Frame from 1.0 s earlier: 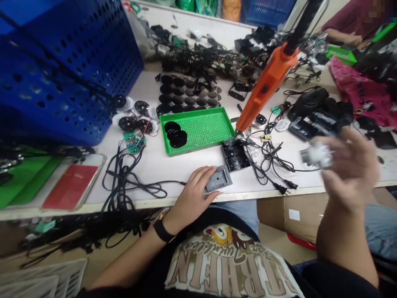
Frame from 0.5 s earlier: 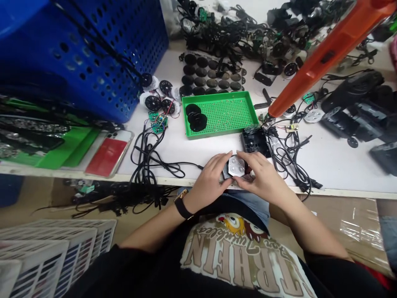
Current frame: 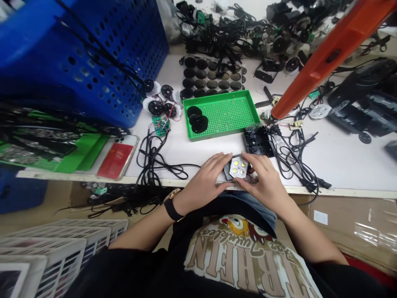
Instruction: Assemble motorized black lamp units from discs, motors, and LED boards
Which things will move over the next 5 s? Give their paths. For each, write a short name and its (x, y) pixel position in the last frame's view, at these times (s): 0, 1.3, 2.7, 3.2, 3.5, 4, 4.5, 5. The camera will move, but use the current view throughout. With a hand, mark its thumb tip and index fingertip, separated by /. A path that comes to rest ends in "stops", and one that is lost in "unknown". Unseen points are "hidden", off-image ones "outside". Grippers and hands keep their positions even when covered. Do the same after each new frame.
black perforated disc: hidden hidden (215, 160) (223, 162) (216, 164) (212, 172) (222, 176) (239, 189)
orange electric screwdriver: (332, 56) (332, 56) (332, 56) (332, 56) (332, 56) (277, 35) (294, 74) (333, 161)
left hand: (231, 182)/(234, 155) (203, 126)/(199, 119) (189, 154)/(185, 134) (230, 171)/(227, 148) (224, 174)/(218, 153) (217, 181)/(212, 162) (230, 192)/(229, 167) (247, 206)/(246, 177)
right hand: (237, 178)/(240, 153) (257, 179)/(258, 164) (221, 160)/(225, 167) (228, 161)/(233, 172) (265, 119)/(309, 91) (248, 50)/(258, 50) unknown

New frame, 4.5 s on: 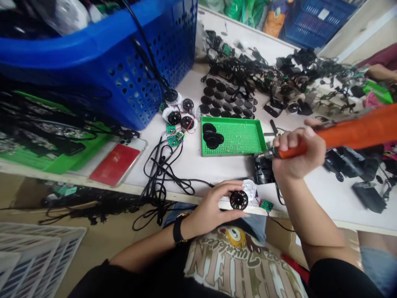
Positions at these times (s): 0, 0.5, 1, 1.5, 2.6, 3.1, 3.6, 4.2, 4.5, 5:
black perforated disc: (239, 199) (254, 215) (257, 219) (257, 217) (252, 190) (247, 185) (251, 195) (226, 204) (225, 203) (238, 206)
orange electric screwdriver: (316, 131) (355, 213) (380, 239) (376, 236) (357, 214) (366, 220) (368, 221) (348, 219) stops
left hand: (246, 217)/(245, 191) (259, 232)/(263, 204) (259, 233)/(268, 211) (260, 230)/(269, 209) (257, 200)/(258, 183) (251, 192)/(255, 180) (250, 189)/(251, 189) (231, 204)/(232, 192) (224, 211)/(231, 199) (239, 215)/(248, 201)

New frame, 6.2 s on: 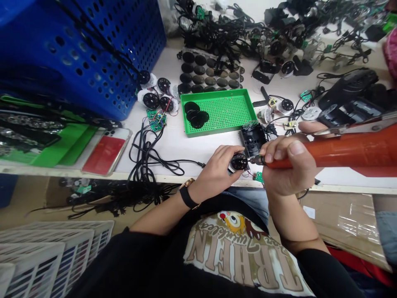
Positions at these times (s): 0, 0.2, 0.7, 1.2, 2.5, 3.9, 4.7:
orange electric screwdriver: (335, 152) (331, 152) (324, 152) (322, 153) (343, 156) (322, 154) (324, 145)
right hand: (289, 142)/(298, 141) (286, 143)/(293, 146) (277, 145)/(285, 152) (273, 142)/(287, 136) (298, 143)/(308, 140) (272, 142)/(287, 137) (265, 139)/(274, 132)

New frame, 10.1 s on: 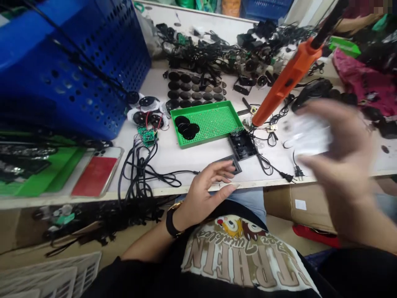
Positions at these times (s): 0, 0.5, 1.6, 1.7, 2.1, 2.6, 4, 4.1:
white LED module with circuit board and cord: (308, 135) (229, 169) (226, 166) stops
black perforated disc: hidden hidden hidden hidden hidden (189, 134) (226, 169) (226, 169)
left hand: (233, 187)/(232, 163) (229, 176)/(228, 157) (214, 162)/(212, 151) (198, 148)/(198, 143) (188, 141)/(189, 131) (190, 140)/(186, 134) (234, 180)/(227, 156) (234, 181)/(229, 159)
right hand: (266, 162)/(275, 125) (225, 175)/(233, 155) (242, 156)/(243, 143) (241, 155)/(242, 142) (235, 167)/(235, 156) (233, 172)/(232, 162) (234, 165)/(236, 173) (234, 166)/(236, 174)

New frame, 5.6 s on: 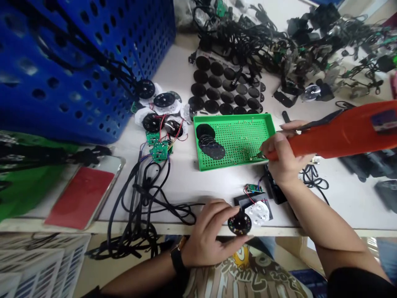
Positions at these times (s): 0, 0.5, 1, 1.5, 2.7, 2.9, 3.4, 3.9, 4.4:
black perforated disc: (239, 223) (263, 242) (277, 261) (281, 262) (277, 255) (278, 255) (282, 266) (280, 265) (278, 264)
left hand: (245, 234)/(241, 210) (267, 267)/(268, 228) (281, 280)/(288, 251) (281, 278)/(290, 254) (274, 263)/(294, 251) (274, 266)/(291, 251) (285, 285)/(295, 255) (283, 282)/(292, 252) (284, 282)/(291, 251)
right hand: (278, 131)/(283, 130) outside outside outside unknown

